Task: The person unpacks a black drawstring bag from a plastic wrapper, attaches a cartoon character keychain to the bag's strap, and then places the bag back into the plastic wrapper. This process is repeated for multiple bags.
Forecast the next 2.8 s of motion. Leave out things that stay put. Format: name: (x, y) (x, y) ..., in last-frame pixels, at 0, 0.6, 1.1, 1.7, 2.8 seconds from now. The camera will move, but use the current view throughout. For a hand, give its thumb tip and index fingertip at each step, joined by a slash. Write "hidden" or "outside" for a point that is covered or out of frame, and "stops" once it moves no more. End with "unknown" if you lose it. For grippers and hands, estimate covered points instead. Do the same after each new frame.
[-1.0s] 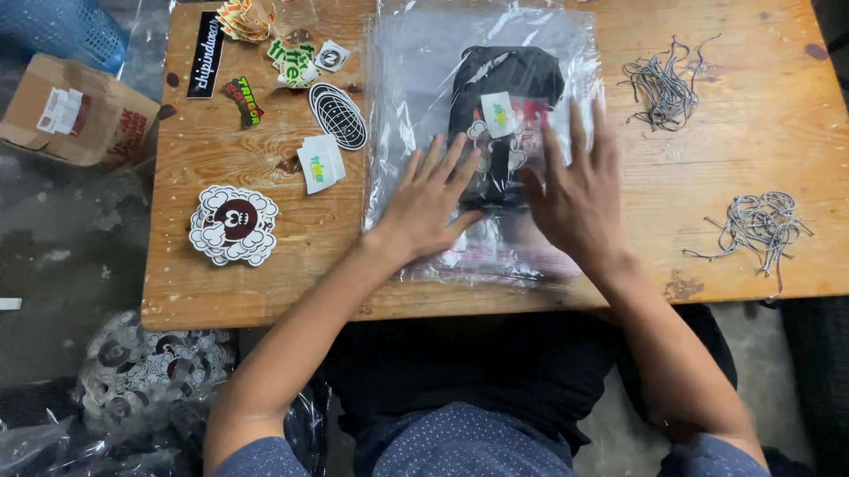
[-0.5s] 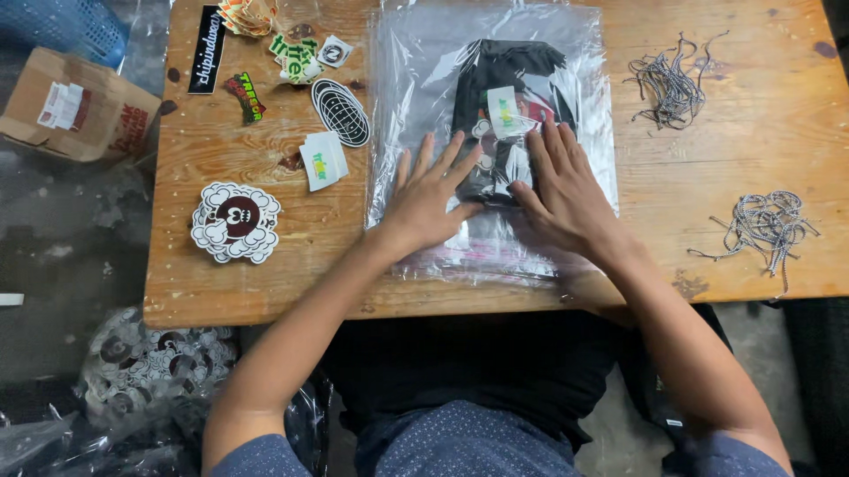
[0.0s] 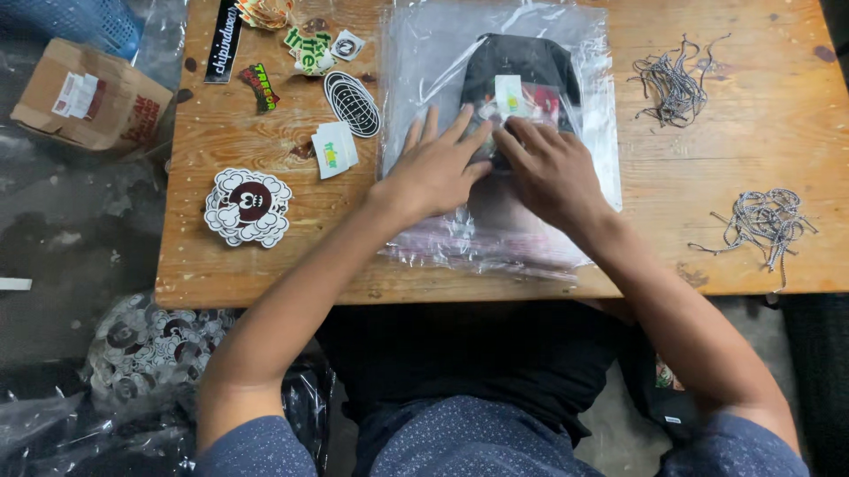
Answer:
black bag in clear plastic wrapper: (519, 109) (647, 211) (379, 265) outside outside
left hand: (491, 163)/(495, 119) (545, 186)/(539, 168) (280, 316)/(281, 308) outside outside
right hand: (516, 171)/(494, 130) (737, 235)/(720, 214) (477, 225)/(456, 217) outside/(87, 447) outside/(54, 460)

